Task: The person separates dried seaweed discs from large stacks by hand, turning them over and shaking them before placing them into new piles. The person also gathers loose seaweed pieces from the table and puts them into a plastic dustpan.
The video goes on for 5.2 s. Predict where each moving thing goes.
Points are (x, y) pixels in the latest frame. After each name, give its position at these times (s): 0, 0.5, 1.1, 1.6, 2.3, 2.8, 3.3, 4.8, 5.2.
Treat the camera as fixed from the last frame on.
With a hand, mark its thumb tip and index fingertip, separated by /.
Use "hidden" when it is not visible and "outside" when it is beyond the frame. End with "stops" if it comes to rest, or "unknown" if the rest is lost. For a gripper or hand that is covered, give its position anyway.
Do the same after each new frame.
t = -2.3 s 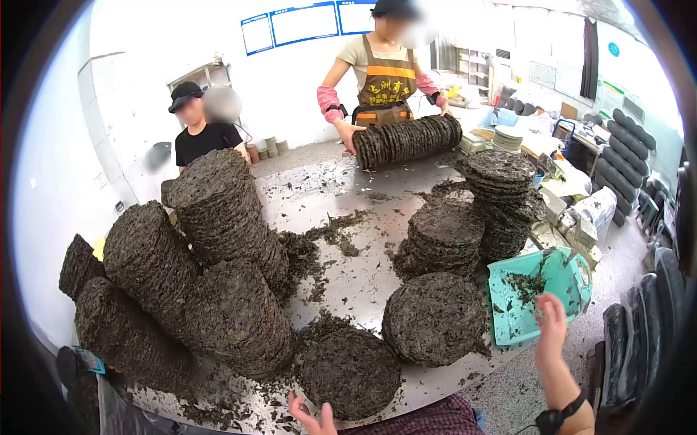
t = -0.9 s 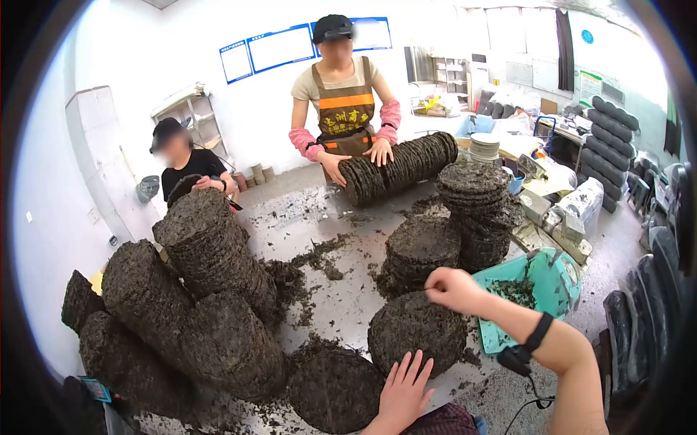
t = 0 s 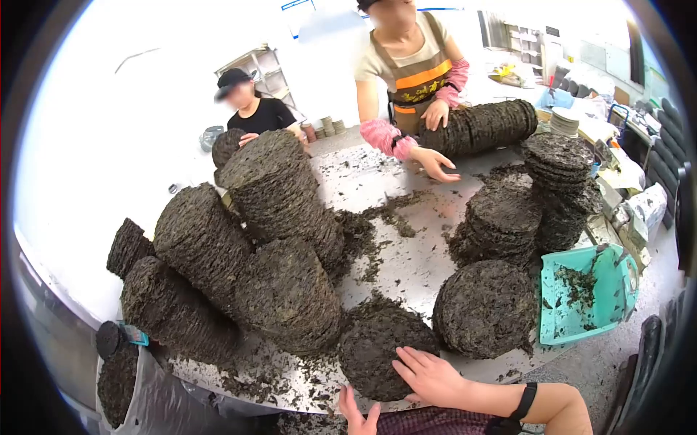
short stack of seaweed discs: (485, 308) (485, 308) (485, 308) (485, 308) (485, 308) (474, 294) (437, 230) stops
small stack of seaweed discs: (388, 352) (390, 340) (387, 344) (387, 346) (398, 344) (398, 344) (384, 343) (380, 377) (378, 378)
left hand: (378, 405)/(349, 387) (393, 409)/(364, 379) (370, 392)/(364, 372) (365, 389)/(366, 390) (397, 369)/(399, 357) (410, 388)/(400, 362) (368, 380)/(348, 378) (392, 429)/(376, 400) (386, 425)/(370, 404)
right hand: (414, 395)/(401, 360) (414, 387)/(401, 359) (419, 386)/(394, 372) (394, 397)/(387, 379) (527, 354)/(532, 353) (475, 358)/(479, 327) (416, 338)/(413, 305) (413, 429)/(414, 391) (485, 369)/(502, 340)

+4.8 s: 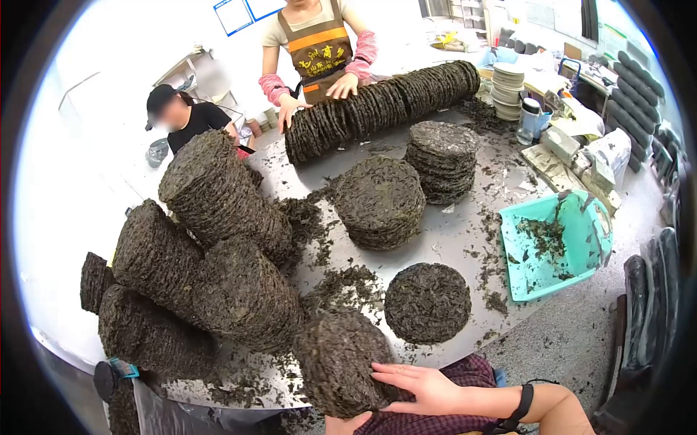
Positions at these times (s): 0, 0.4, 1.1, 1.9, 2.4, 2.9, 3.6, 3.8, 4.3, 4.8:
small stack of seaweed discs: (342, 363) (346, 363) (338, 364) (344, 357) (337, 362) (343, 357) (330, 366) (333, 354) (341, 349) (347, 348)
dried seaweed disc: hidden hidden hidden hidden hidden hidden (342, 338) (421, 293) stops
left hand: (373, 413)/(350, 386) (367, 409)/(348, 390) (359, 404)/(344, 385) (371, 407)/(356, 384) (351, 406)/(341, 385) (370, 410)/(358, 382) (370, 399)/(345, 376) (354, 401)/(338, 377) (362, 402)/(355, 376) (364, 400)/(357, 377)
right hand: (388, 411)/(378, 372) (454, 338)/(465, 305) (462, 321)/(471, 300) (388, 399)/(369, 377) (478, 314)/(482, 299) (383, 404)/(370, 372) (404, 376)/(385, 347) (467, 320)/(479, 290) (376, 393)/(363, 379) (400, 374)/(401, 368)

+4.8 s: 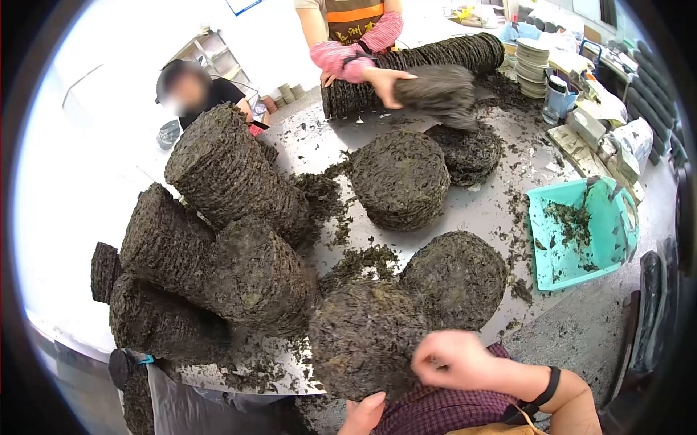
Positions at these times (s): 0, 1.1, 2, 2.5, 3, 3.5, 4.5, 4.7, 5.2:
small stack of seaweed discs: (368, 341) (345, 342) hidden hidden hidden hidden hidden hidden hidden
small pile of seaweed discs: (454, 281) (454, 281) (454, 281) (456, 283) (461, 287) (525, 164) (385, 164) hidden hidden
dried seaweed disc: (368, 339) (422, 288) hidden hidden hidden hidden hidden hidden hidden
left hand: (383, 394)/(376, 368) (361, 392)/(354, 369) (396, 363)/(377, 333) (393, 296)/(391, 281) (405, 293)/(405, 285) (403, 339)/(394, 322) (380, 353)/(365, 333) (353, 363)/(333, 346) (250, 329)/(252, 325)
right hand: (424, 370)/(424, 364) (469, 327)/(465, 302) (517, 287)/(529, 260) (504, 271)/(509, 256) (501, 272)/(507, 270) (574, 176)/(552, 173) (408, 232)/(390, 208) (377, 224)/(359, 199) (282, 323)/(272, 291)

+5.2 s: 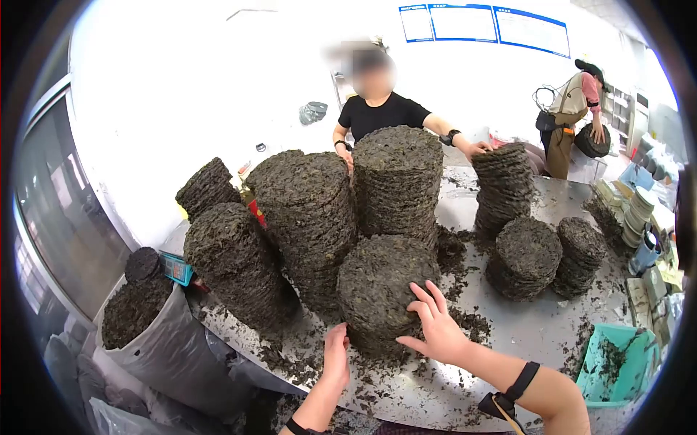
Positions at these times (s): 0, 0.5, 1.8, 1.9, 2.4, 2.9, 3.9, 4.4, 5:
thick stack of seaweed discs: (387, 288) (453, 320) (452, 378) (454, 380) (473, 379) (476, 379) (477, 382) (488, 380) (511, 372)
left hand: (347, 328)/(343, 323) (416, 355)/(386, 335) (428, 409)/(396, 398) (428, 411)/(396, 397) (454, 421)/(411, 400) (446, 428)/(408, 403) (424, 432)/(394, 407) (427, 427)/(402, 404) (415, 428)/(397, 401)
right hand: (405, 339)/(414, 309) (459, 389)/(487, 360) unknown

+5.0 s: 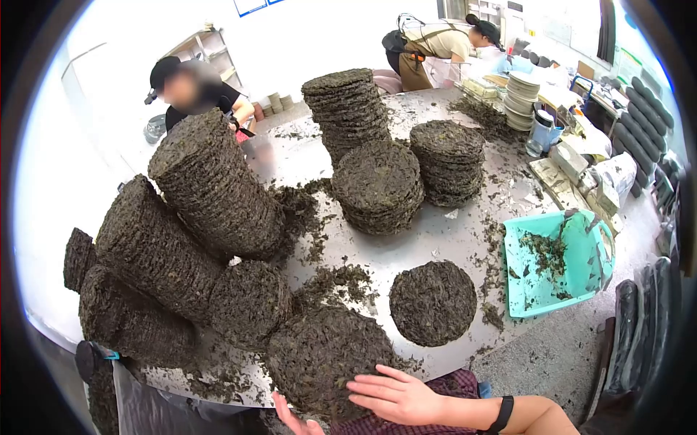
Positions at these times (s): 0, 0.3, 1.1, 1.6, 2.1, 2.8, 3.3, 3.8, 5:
thick stack of seaweed discs: (330, 362) (307, 368) (321, 354) (321, 354) (321, 354) (321, 354) (336, 343) (332, 352) (340, 360)
dried seaweed disc: hidden (343, 334) (437, 294) (437, 294) (437, 294) (437, 294) hidden hidden hidden
dried seaweed disc: hidden hidden (351, 349) (326, 355) (342, 339) (404, 310) (442, 292) (451, 281) hidden
dried seaweed disc: hidden hidden hidden hidden hidden hidden hidden (399, 300) (436, 297)
left hand: (312, 419)/(282, 396) (328, 399)/(302, 382) (308, 405)/(272, 390) (331, 392)/(287, 384) (320, 390)/(305, 378) (379, 406)/(331, 370) (341, 391)/(324, 379) (324, 399)/(305, 380) (352, 404)/(332, 376)
right hand: (377, 409)/(354, 394) (406, 369)/(394, 348) (425, 356)/(405, 334) (388, 398)/(377, 363) (372, 393)/(351, 373) (444, 349)/(435, 331) (490, 310)/(489, 296) (438, 336)/(439, 312) (383, 404)/(375, 371)

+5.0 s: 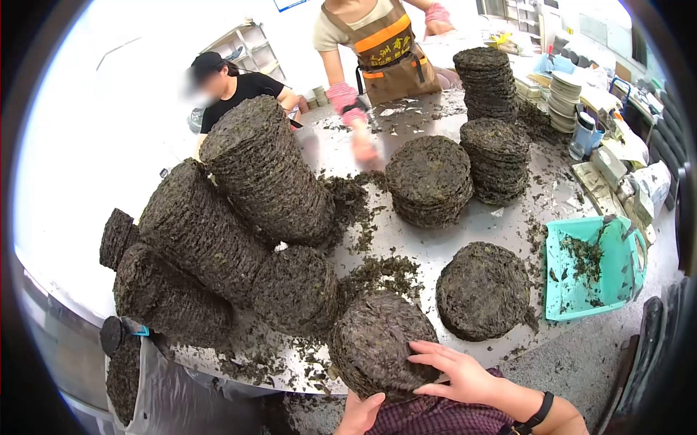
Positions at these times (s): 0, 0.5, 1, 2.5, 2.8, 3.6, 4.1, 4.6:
thick stack of seaweed discs: (383, 347) (392, 349) (391, 343) (400, 341) (397, 340) (373, 343) (355, 352) (378, 344)
dried seaweed disc: hidden hidden hidden hidden hidden (483, 274) (502, 276) hidden
dried seaweed disc: hidden hidden hidden hidden hidden hidden (398, 321) (499, 278)
left hand: (387, 393)/(370, 364) (386, 401)/(373, 373) (381, 404)/(373, 373) (397, 402)/(384, 372) (386, 399)/(377, 369) (362, 396)/(359, 368) (379, 389)/(364, 370) (379, 393)/(367, 370)
right hand: (420, 393)/(417, 360) (471, 371)/(481, 328) (435, 393)/(421, 364) (430, 399)/(426, 348) (426, 401)/(422, 353) (521, 311)/(527, 282) (441, 373)/(436, 343) (447, 389)/(446, 346)

